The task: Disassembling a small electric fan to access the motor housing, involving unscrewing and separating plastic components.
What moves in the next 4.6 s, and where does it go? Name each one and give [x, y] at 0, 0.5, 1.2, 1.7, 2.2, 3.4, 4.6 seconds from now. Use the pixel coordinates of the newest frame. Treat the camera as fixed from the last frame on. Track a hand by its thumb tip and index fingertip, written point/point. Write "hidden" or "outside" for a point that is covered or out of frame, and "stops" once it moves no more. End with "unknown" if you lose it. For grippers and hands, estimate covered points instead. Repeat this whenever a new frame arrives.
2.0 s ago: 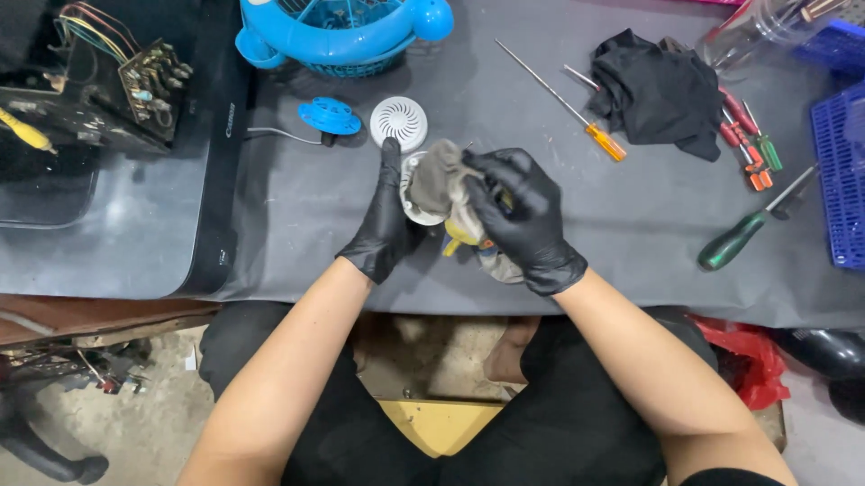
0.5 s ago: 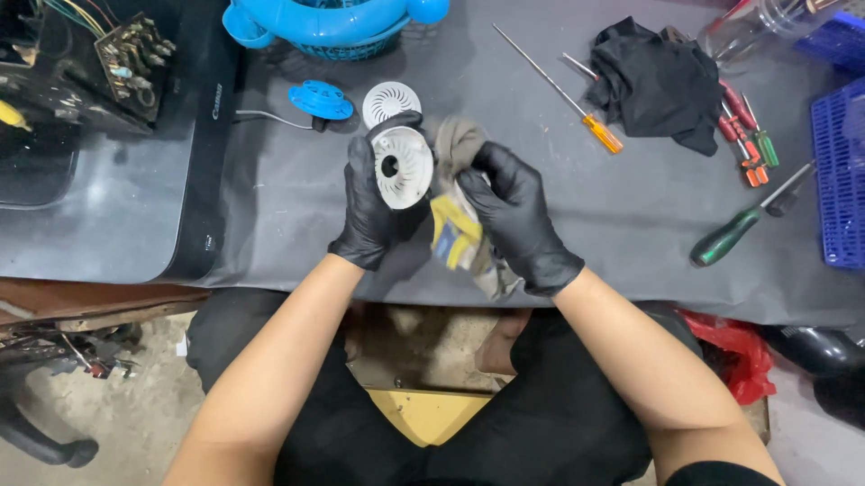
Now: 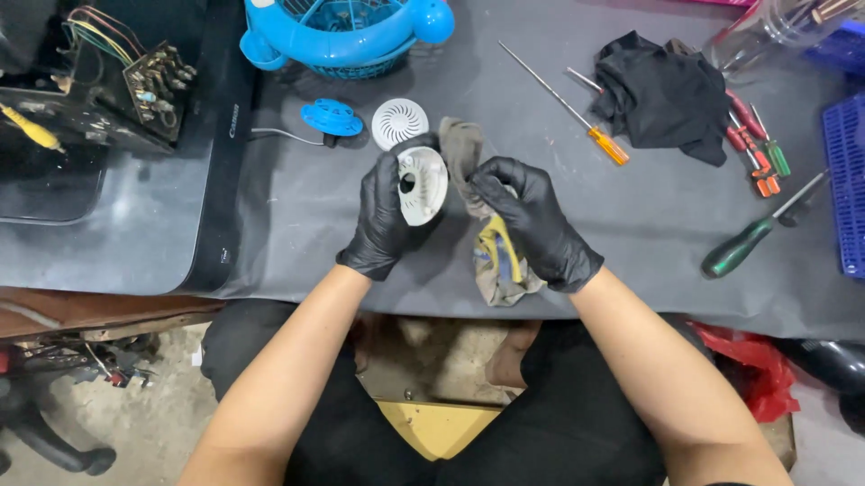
white vented motor cover with center hole: [420, 185] [421, 188] [400, 179] [407, 187] [419, 192] [410, 192] [431, 190]
gray, yellow and blue rag: [493, 236] [497, 230] [519, 230] [524, 219] [524, 218] [523, 217] [526, 223]
left hand: [468, 188]/[443, 144] [384, 148]/[438, 132] [390, 193]/[405, 140] [395, 151]/[410, 127] [382, 139]/[430, 145] [374, 156]/[413, 160] [405, 153]/[444, 152]
right hand: [474, 181]/[471, 189] [479, 171]/[463, 162] [432, 238]/[406, 232] [444, 229]/[419, 192] [424, 236]/[399, 190] [427, 237]/[414, 196] [417, 216]/[430, 213]

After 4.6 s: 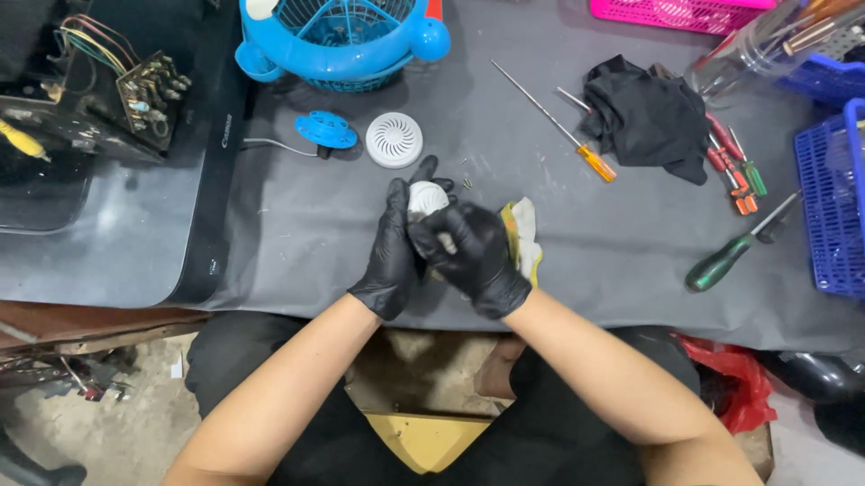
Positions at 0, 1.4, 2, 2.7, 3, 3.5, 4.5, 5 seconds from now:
white vented motor cover with center hole: [427, 205] [418, 208] [416, 211] [429, 212] [447, 241] [373, 177] [400, 127] [356, 142]
gray, yellow and blue rag: [520, 239] [518, 247] [503, 259] [516, 244] [504, 237] [567, 237] [598, 202] [598, 202]
left hand: [402, 168]/[440, 167] [399, 172]/[433, 163] [399, 174]/[430, 163] [409, 179]/[447, 170] [440, 178]/[474, 201] [349, 152]/[375, 118] [279, 118]/[298, 96] [342, 135]/[351, 114]
right hand: [412, 230]/[425, 227] [448, 204]/[451, 201] [442, 194]/[447, 200] [408, 225]/[414, 226] [539, 137]/[541, 147] [634, 111]/[627, 94] [389, 141]/[402, 107] [456, 121]/[449, 112]

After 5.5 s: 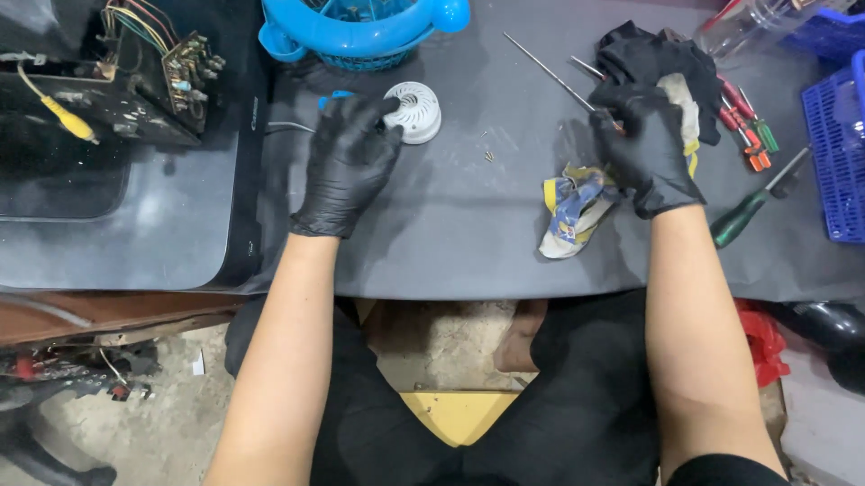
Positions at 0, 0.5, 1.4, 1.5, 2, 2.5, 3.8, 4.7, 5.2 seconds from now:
white vented motor cover with center hole: [411, 108] [437, 97] [428, 137] stops
white vented motor cover with solid center: [419, 127] [419, 127] [419, 127] [419, 127] [427, 102] [432, 112] [418, 154] [469, 197] [454, 193]
gray, yellow and blue rag: [595, 200] [606, 190] [611, 190] [609, 190] [616, 187] [661, 160] [579, 197] [608, 181] [585, 194]
small blue round cap with cable: [337, 104] [337, 104] [357, 111] [349, 107] [355, 101] [359, 108] stops
left hand: [397, 125]/[398, 102] [435, 142]/[416, 96] [422, 189]/[409, 101] [439, 150]/[404, 75] [443, 119]/[419, 60] [420, 121]/[419, 77] [393, 137]/[416, 123] [448, 155]/[498, 177] [445, 145]/[476, 179]
right hand: [604, 114]/[591, 101] [630, 85]/[653, 45] [617, 85]/[617, 50] [643, 77]/[647, 50] [661, 88]/[683, 58] [788, 70]/[817, 24] [580, 209]/[581, 178] [507, 200]/[502, 171] [476, 214]/[465, 211]

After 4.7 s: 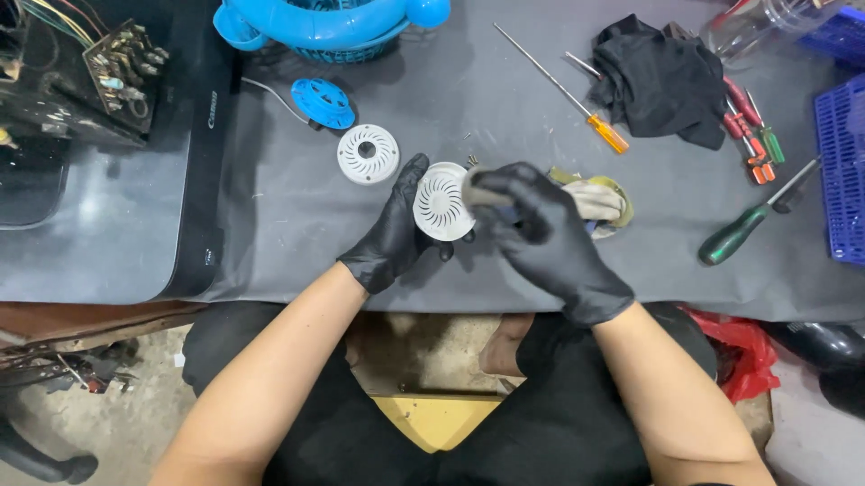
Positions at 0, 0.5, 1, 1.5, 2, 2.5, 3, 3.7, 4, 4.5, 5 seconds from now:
white vented motor cover with solid center: [445, 201] [426, 198] [430, 198] [437, 204] [430, 201] [426, 196] [424, 186] [428, 183] [432, 190] [442, 209] [440, 197]
gray, yellow and blue rag: [581, 203] [558, 213] [551, 218] [559, 217] [550, 214] [568, 211] [563, 210] [560, 206] [504, 190] [569, 201] [571, 204]
left hand: [420, 157]/[476, 181] [415, 148]/[450, 184] [434, 207]/[452, 162] [435, 166]/[456, 169] [428, 165]/[454, 187] [420, 152]/[441, 176] [433, 135]/[458, 159] [414, 139]/[438, 151] [417, 142]/[458, 174] [438, 161]/[474, 192] [429, 152]/[465, 184]
right hand: [475, 213]/[472, 181] [444, 227]/[432, 222] [432, 244]/[426, 234] [456, 220]/[438, 195] [438, 264]/[416, 227] [453, 237]/[436, 200] [435, 241]/[438, 205] [446, 216]/[437, 197] [510, 164]/[501, 155] [461, 207]/[454, 190] [459, 201]/[456, 183]

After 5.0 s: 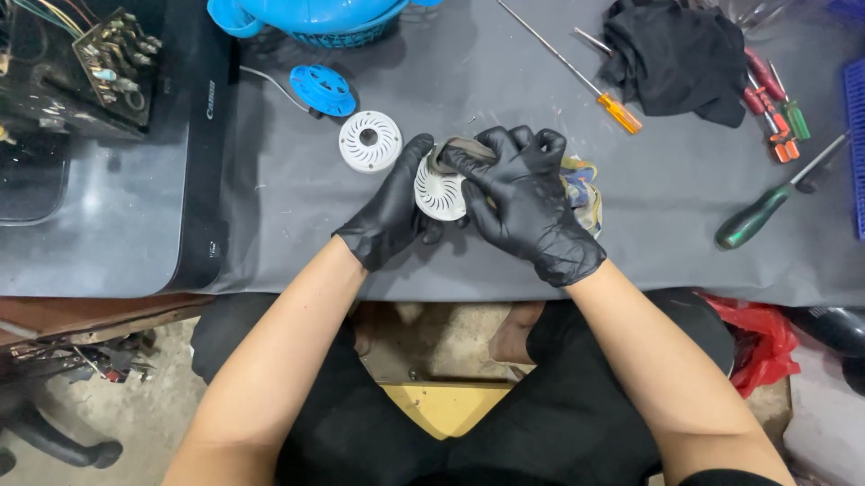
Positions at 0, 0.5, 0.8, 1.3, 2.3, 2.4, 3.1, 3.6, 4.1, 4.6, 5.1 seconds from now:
white vented motor cover with solid center: [443, 185] [443, 175] [429, 170] [437, 176] [449, 177] [443, 179] [448, 176] [449, 171] [443, 166] [426, 157] [434, 165]
left hand: [431, 138]/[468, 170] [406, 117]/[452, 137] [407, 119]/[458, 138] [424, 133]/[451, 123] [439, 132]/[462, 124] [438, 129]/[458, 116] [448, 137]/[471, 131] [416, 114]/[477, 130] [414, 132]/[453, 129] [387, 108]/[417, 99] [410, 133]/[437, 114]
right hand: [461, 189]/[458, 170] [486, 166]/[487, 154] [482, 171]/[484, 167] [465, 192]/[463, 177] [455, 189]/[452, 156] [453, 200]/[450, 162] [447, 196]/[436, 159] [447, 201]/[438, 182] [438, 219]/[430, 203] [443, 235]/[435, 219] [453, 218]/[444, 203]

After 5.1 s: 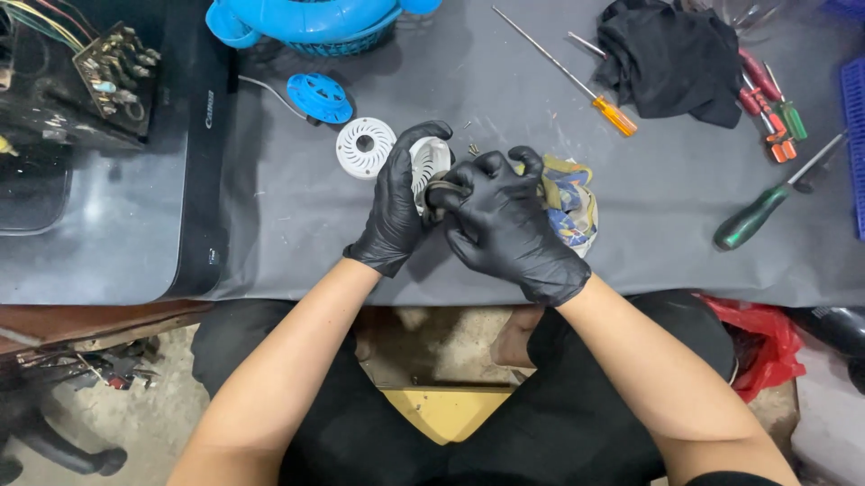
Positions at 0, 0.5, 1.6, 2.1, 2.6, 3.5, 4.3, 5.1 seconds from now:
white vented motor cover with solid center: [430, 171] [421, 170] [423, 191] [435, 180] [435, 179] [438, 200] [435, 189] [444, 211]
gray, yellow and blue rag: [566, 201] [561, 204] [569, 197] [535, 182] [485, 203] [558, 206] [557, 211] [569, 203]
left hand: [405, 139]/[431, 120] [399, 138]/[429, 122] [424, 150]/[447, 163] [465, 207]/[438, 123] [440, 180]/[424, 103] [431, 161]/[462, 138] [447, 175]/[448, 131] [399, 160]/[471, 168]
right hand: [449, 223]/[439, 208] [447, 232]/[436, 216] [464, 195]/[454, 193] [572, 145]/[569, 109] [478, 184]/[476, 157] [454, 193]/[467, 195] [428, 215]/[462, 230] [455, 166]/[470, 185]

